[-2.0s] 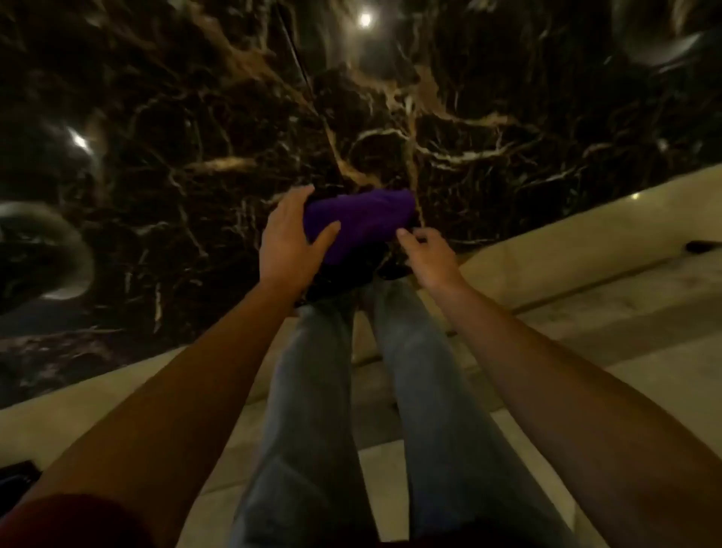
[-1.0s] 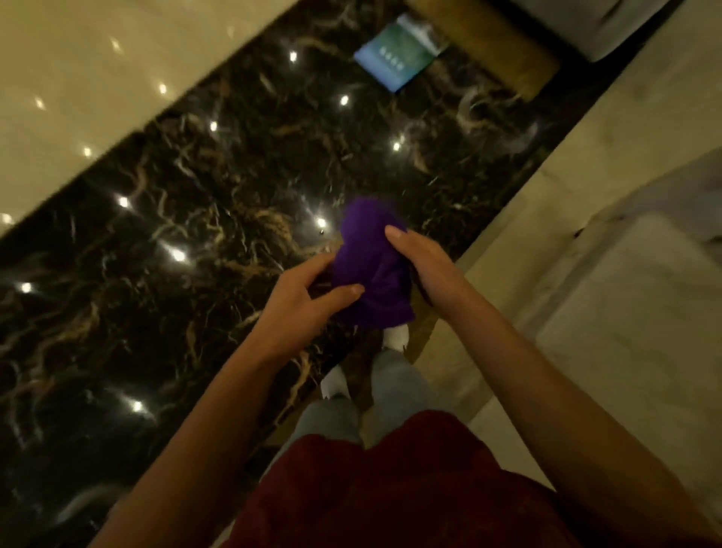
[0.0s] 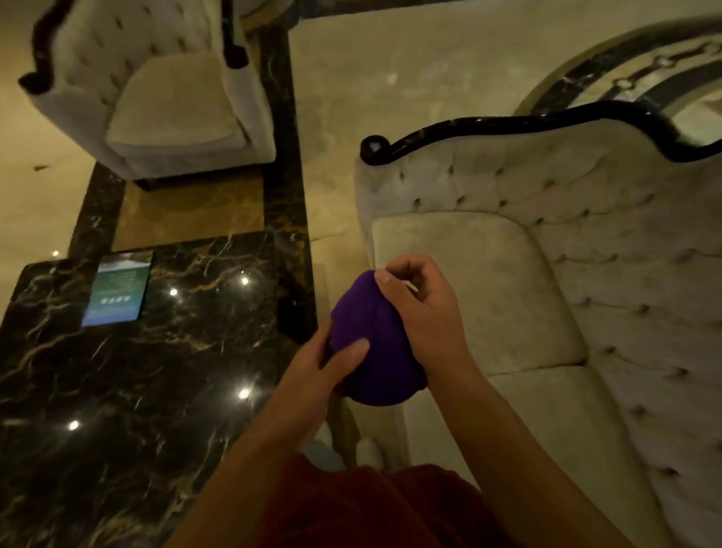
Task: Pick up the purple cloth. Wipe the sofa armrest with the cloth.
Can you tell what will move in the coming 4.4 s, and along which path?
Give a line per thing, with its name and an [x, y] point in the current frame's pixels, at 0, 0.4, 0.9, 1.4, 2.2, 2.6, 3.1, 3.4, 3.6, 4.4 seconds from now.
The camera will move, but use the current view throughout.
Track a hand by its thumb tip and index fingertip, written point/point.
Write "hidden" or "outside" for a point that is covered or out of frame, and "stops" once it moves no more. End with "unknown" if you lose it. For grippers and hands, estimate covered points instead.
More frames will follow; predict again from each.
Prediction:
purple cloth: [377, 337] [335, 198] [366, 114] [367, 113] [370, 139] [432, 121] [485, 112] [514, 109] [516, 110] [530, 113]
left hand: [366, 338]/[360, 302] [333, 209]/[316, 177] [349, 123]/[363, 110] [360, 159]/[349, 144] [365, 152]/[361, 154] [380, 148]/[377, 141] [414, 128]/[415, 136] [423, 125]/[424, 140] [426, 123]/[426, 139] [479, 118]/[470, 127]
right hand: [380, 276]/[384, 272] [354, 176]/[371, 148] [367, 108]/[375, 99] [361, 122]/[367, 111] [363, 143]/[368, 138] [420, 123]/[426, 125] [474, 108]/[478, 116] [497, 107]/[502, 115] [498, 107]/[501, 114] [509, 112]/[512, 118]

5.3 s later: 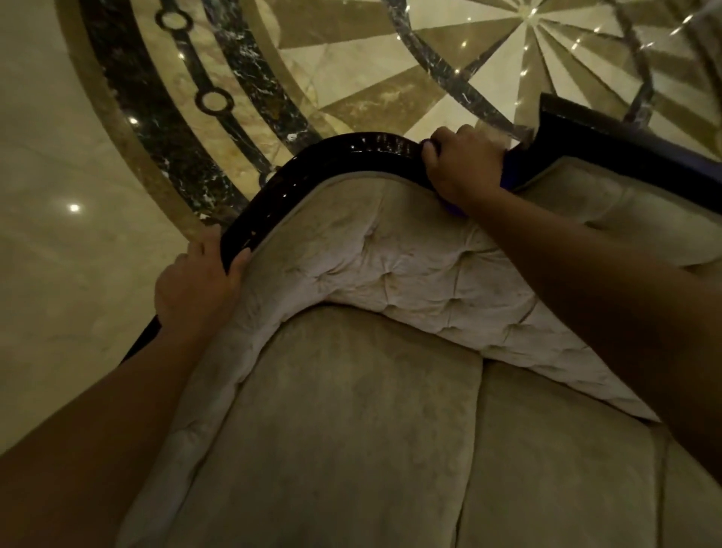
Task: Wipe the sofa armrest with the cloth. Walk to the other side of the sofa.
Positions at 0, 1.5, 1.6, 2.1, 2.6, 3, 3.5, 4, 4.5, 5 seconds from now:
purple cloth: [472, 175] [269, 190] [294, 168] [489, 167] [551, 104] [516, 138] [616, 241] hidden hidden hidden
left hand: [244, 252]/[211, 234] [208, 301]/[169, 294] [210, 302]/[170, 300] [209, 305]/[174, 302] [199, 306]/[175, 298] [257, 327]/[241, 268] [338, 367]/[335, 276] unknown
right hand: [428, 139]/[441, 142] [223, 212]/[236, 200] [242, 173]/[255, 156] [438, 156]/[458, 155] [532, 155]/[515, 108] [439, 161]/[445, 131] [552, 197]/[546, 145] unknown

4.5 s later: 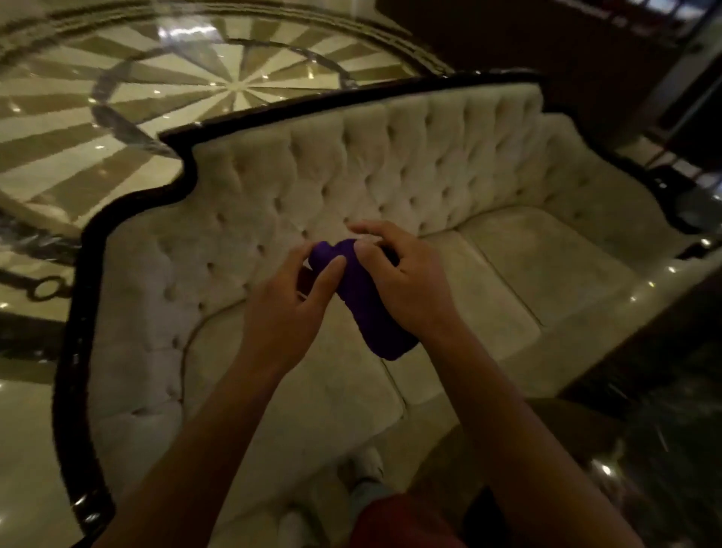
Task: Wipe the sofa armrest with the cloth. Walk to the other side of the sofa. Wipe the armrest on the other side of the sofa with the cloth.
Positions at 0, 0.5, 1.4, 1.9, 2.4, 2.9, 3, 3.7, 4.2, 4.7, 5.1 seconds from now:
purple cloth: [367, 294] [641, 335] outside outside outside outside outside outside outside [702, 198] [689, 213]
left hand: [336, 256]/[326, 244] [649, 282]/[633, 285] outside outside outside outside outside outside [711, 170]/[715, 171] [650, 190]/[634, 193] [635, 193]/[618, 202]
right hand: [363, 238]/[349, 227] [673, 274]/[639, 284] outside outside outside outside outside outside outside [701, 190]/[703, 188] [681, 216]/[687, 209]

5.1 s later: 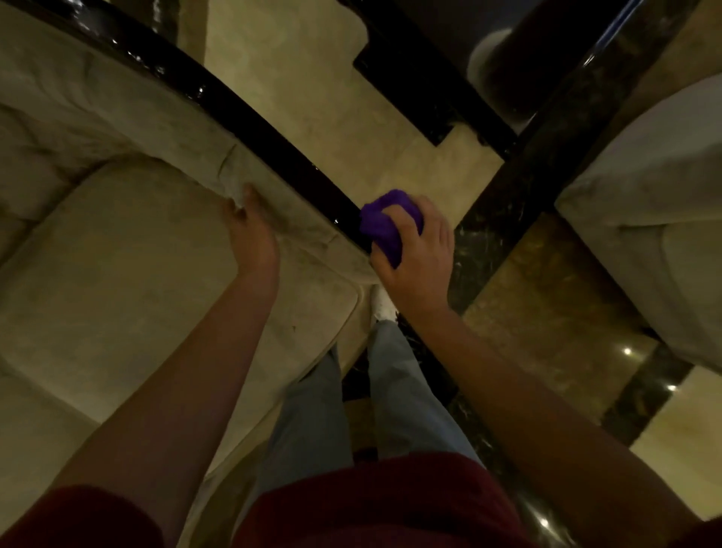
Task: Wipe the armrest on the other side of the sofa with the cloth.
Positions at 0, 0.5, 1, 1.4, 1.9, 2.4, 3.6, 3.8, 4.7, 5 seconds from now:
purple cloth: [394, 226] [395, 199] [389, 224] [317, 167] [286, 148] [272, 143] [156, 39] [137, 27] outside outside
left hand: [245, 184]/[240, 189] [242, 182]/[239, 197] [244, 185]/[237, 199] [230, 191]/[228, 200] [179, 131]/[122, 119] [180, 128]/[127, 115] outside outside outside outside
right hand: [372, 243]/[392, 209] [369, 190]/[385, 163] [361, 223]/[376, 188] [281, 160]/[303, 113] [252, 145]/[254, 103] [243, 156]/[249, 107] [133, 67]/[83, 3] [113, 55]/outside outside outside

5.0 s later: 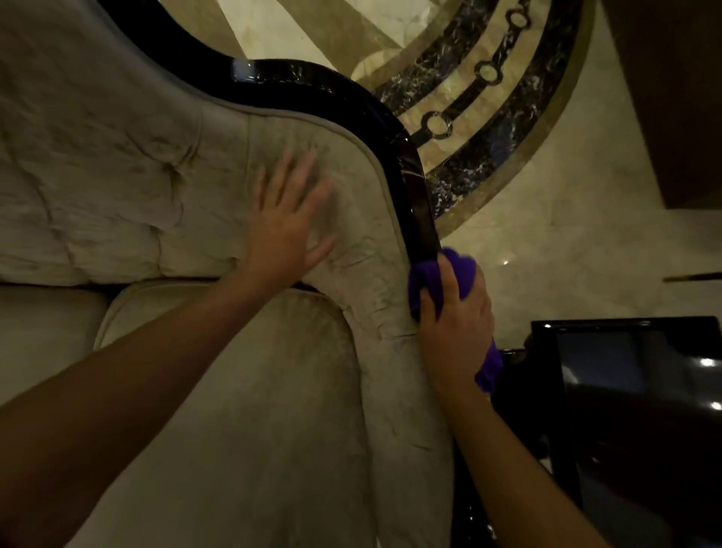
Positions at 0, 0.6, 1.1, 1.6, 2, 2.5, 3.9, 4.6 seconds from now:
purple cloth: [451, 305] [393, 134] [320, 78] [323, 79] [267, 72] outside outside [335, 82]
left hand: [337, 229]/[325, 174] [310, 215]/[310, 174] [283, 215]/[295, 188] [68, 6]/outside outside outside outside outside
right hand: [425, 293]/[445, 257] [368, 122]/[409, 72] [283, 88]/[278, 27] [275, 47]/[271, 33] [188, 14]/[182, 2] outside outside [257, 31]/[281, 39]

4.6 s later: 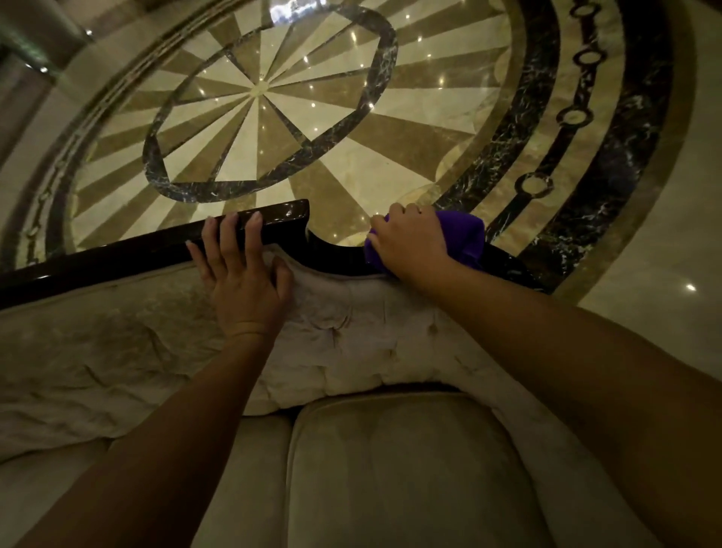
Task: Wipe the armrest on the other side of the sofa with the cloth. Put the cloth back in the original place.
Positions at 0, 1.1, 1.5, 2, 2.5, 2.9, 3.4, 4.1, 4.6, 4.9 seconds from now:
purple cloth: [438, 238] outside hidden hidden hidden hidden hidden hidden outside outside
left hand: [275, 258]/[251, 216] outside unknown
right hand: [376, 230]/[391, 223] outside unknown

